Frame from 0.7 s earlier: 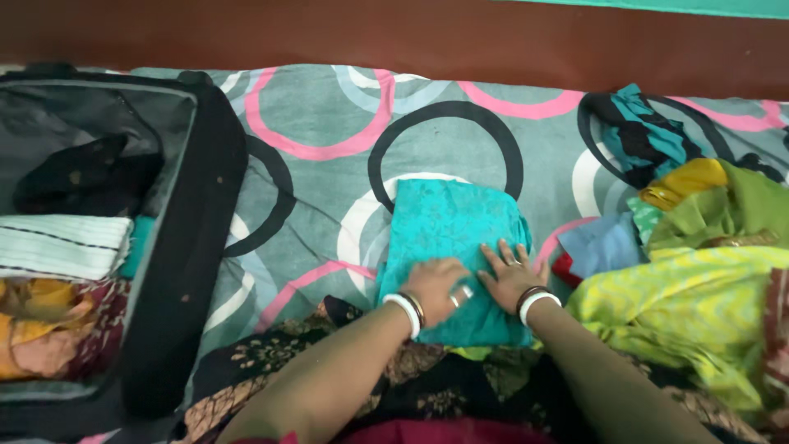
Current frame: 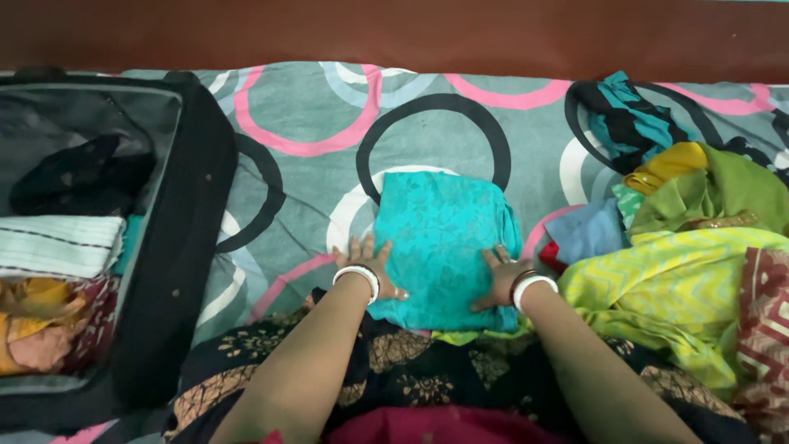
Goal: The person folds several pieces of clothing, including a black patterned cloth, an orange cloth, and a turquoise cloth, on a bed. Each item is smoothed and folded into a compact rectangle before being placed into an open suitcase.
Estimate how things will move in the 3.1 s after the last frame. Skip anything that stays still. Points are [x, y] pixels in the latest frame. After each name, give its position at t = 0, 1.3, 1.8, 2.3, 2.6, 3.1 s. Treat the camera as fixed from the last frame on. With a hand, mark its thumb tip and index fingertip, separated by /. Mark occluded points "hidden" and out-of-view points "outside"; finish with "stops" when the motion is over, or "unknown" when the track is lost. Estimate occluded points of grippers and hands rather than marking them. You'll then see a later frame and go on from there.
left hand: [406, 296]/[388, 240] [430, 301]/[429, 263] [402, 263]/[387, 229] [422, 285]/[413, 249] [414, 283]/[402, 247] [433, 310]/[426, 267]
right hand: [472, 307]/[481, 247] [437, 297]/[446, 256] [459, 265]/[486, 234] [444, 284]/[464, 245] [460, 278]/[484, 244] [440, 307]/[454, 260]

